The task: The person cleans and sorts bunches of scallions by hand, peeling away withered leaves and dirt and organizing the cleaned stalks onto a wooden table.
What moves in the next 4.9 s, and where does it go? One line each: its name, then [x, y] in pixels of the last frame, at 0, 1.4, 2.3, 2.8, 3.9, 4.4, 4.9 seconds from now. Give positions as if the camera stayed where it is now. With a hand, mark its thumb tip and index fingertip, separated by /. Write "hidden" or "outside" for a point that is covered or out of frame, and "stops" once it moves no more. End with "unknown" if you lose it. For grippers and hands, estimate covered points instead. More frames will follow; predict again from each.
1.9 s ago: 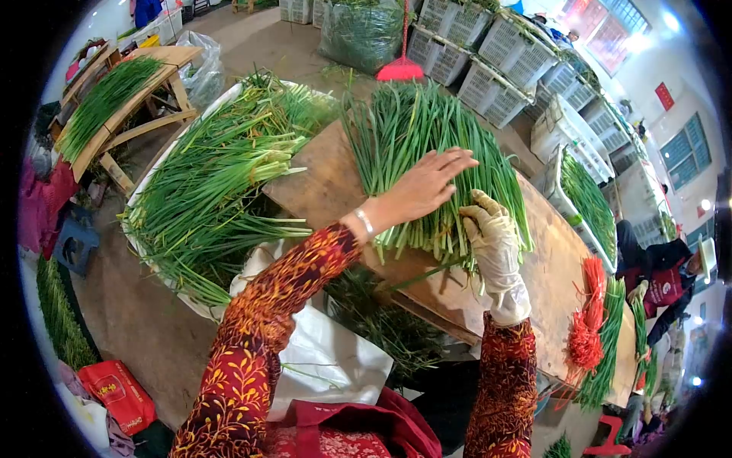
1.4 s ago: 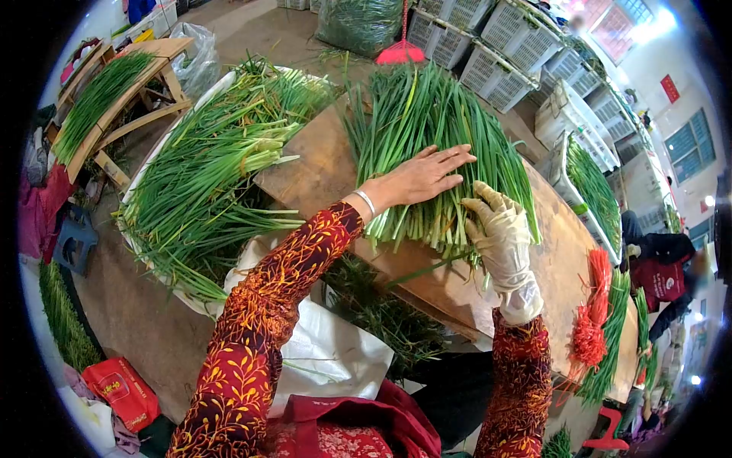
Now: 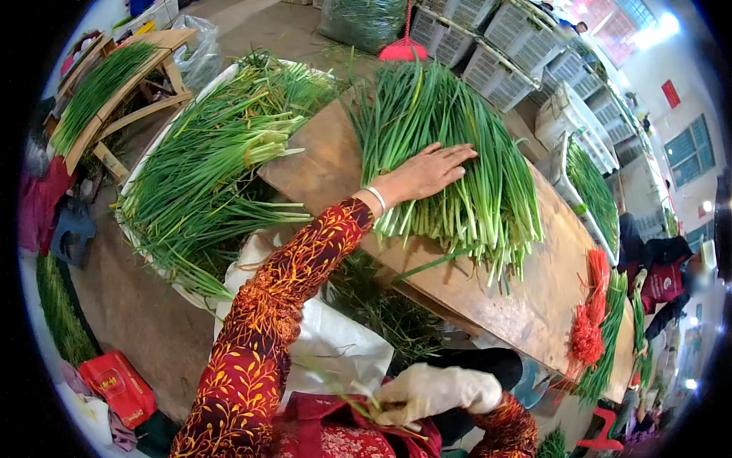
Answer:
left hand: [462, 174]/[473, 152] [450, 198]/[474, 179] [391, 202]/[386, 176] [392, 225]/[401, 209] [394, 91]/[376, 88] [431, 192]/[424, 146] [408, 169]/[397, 136]
right hand: [382, 421]/[375, 408] [498, 165]/[495, 166] [450, 267]/[446, 246] [422, 175]/[419, 157] [435, 174]/[434, 161] [453, 157]/[447, 147] [456, 160]/[447, 152]

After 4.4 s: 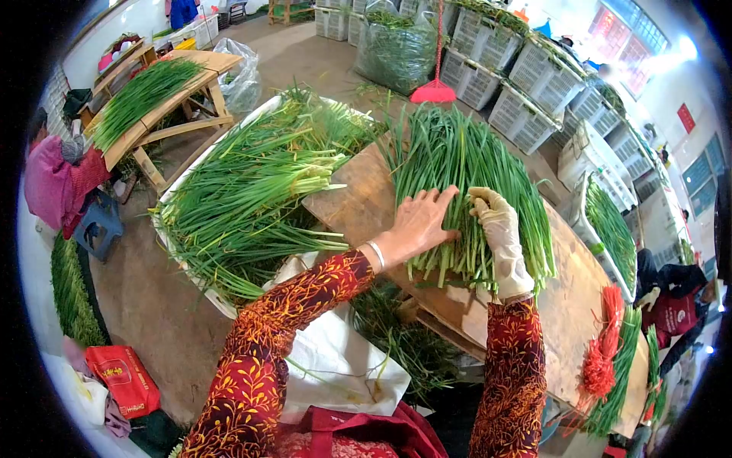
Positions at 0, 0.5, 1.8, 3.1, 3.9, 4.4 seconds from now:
left hand: [457, 231]/[453, 190] [437, 210]/[429, 179] [444, 211]/[439, 211] [428, 217]/[427, 189] [450, 205]/[470, 199] [446, 206]/[468, 199]
right hand: [477, 200]/[472, 191] [479, 202]/[472, 195] [502, 285]/[492, 288] [446, 323]/[448, 301] [407, 413]/[422, 403] [459, 236]/[459, 232]

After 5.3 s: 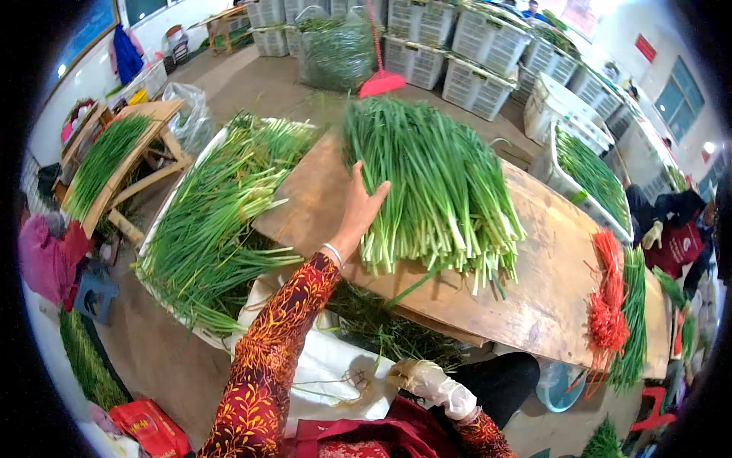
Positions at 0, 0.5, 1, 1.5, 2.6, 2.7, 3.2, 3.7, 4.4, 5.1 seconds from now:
pile of cleaned scallions: [432, 185] [446, 187] [443, 174] stops
large bunch of untrimmed scallions: [217, 212] [217, 212] [217, 212] [217, 212] [217, 212] [217, 212] [217, 212] [217, 213] [219, 208] [228, 236]
left hand: [387, 186]/[358, 164] [415, 188]/[385, 164] [378, 200]/[358, 172] [239, 289]/[229, 250] [215, 294]/[213, 278] [252, 275]/[248, 250] [239, 233]/[220, 201] [232, 202]/[219, 177] [254, 192]/[243, 162] [245, 217]/[245, 189]
right hand: [392, 379]/[391, 375] [394, 382]/[391, 376] [390, 375]/[392, 372] [346, 351]/[348, 347] [313, 365]/[311, 365] [315, 364]/[314, 363] [324, 350]/[323, 354] [320, 349]/[320, 351] [265, 146]/[270, 145] [303, 170]/[305, 166]

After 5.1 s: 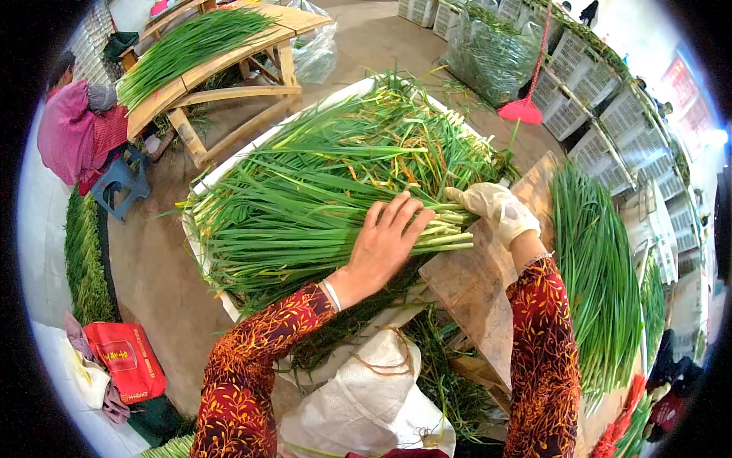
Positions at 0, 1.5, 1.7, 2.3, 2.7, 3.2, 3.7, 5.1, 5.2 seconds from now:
large bunch of untrimmed scallions: [337, 227] [320, 216] [317, 217] [258, 240] [255, 243] [252, 249] [258, 254] [347, 265] [335, 217]
left hand: [401, 240]/[427, 210] [412, 252]/[390, 153] [375, 258]/[317, 165] [245, 278]/[206, 225] [251, 280]/[207, 237] [229, 284]/[205, 231] [239, 290]/[212, 233] [365, 323]/[346, 232] [348, 294]/[289, 119]
right hand: [489, 211]/[486, 203] [440, 144]/[398, 179] [322, 287]/[349, 219] [431, 218]/[444, 191] [433, 243]/[445, 229] [415, 205]/[424, 210] [403, 172]/[403, 178] [386, 422]/[373, 327] outside/[297, 381]

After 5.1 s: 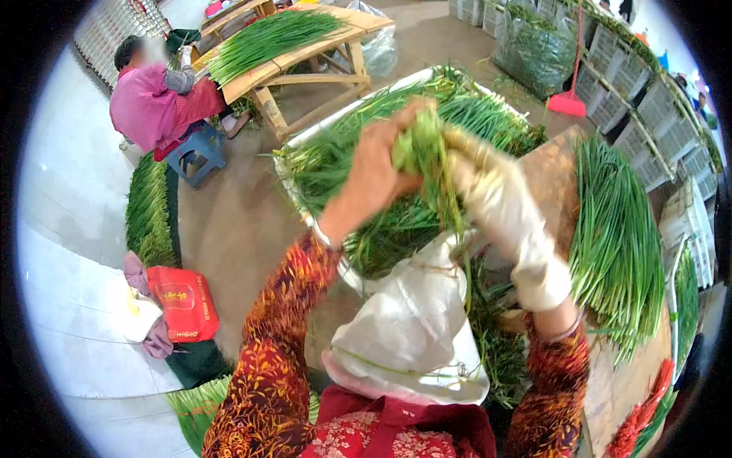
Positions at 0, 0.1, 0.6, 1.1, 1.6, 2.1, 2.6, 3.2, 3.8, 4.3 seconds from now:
large bunch of untrimmed scallions: [417, 160] [414, 120] [558, 142] [504, 250] [474, 258] [467, 264] [481, 255] [625, 226] [619, 132] [664, 109]
left hand: [429, 179]/[422, 104] [423, 125]/[402, 59] [583, 199]/[645, 171] [489, 333]/[517, 353] [459, 353]/[484, 375] [417, 387]/[463, 385] [457, 236]/[457, 234] [612, 287]/[582, 182] [622, 188]/[592, 82] [695, 124]/[665, 41]
right hand: [440, 167]/[434, 136] [428, 128]/[412, 101] [651, 280]/[629, 202] [531, 334]/[516, 325] [519, 293]/[494, 287] [486, 291]/[490, 271] [505, 280]/[499, 266] [598, 318]/[592, 238] [609, 186]/[618, 137] [654, 122]/[652, 86]

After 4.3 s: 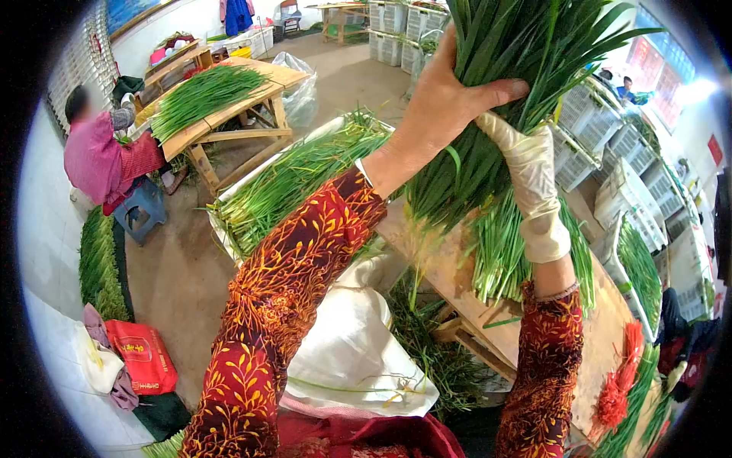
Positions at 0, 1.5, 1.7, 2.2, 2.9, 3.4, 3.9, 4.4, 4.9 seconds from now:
large bunch of untrimmed scallions: [492, 103] [494, 131] [475, 158] [386, 244] [453, 237] [532, 298] [398, 233] [464, 266] [376, 215]
left hand: [522, 101]/[493, 41] [524, 157]/[524, 103] [538, 111]/[532, 124] outside/[400, 17] outside [654, 98]/[640, 58] outside [508, 13]/[524, 15] outside
right hand: [478, 118]/[488, 88] [470, 167]/[459, 128] [474, 179]/[448, 141] [477, 343]/[459, 312] [484, 383]/[467, 388] [558, 305]/[534, 315] [450, 397]/[453, 390] [534, 300]/[502, 311] [448, 384]/[452, 371]

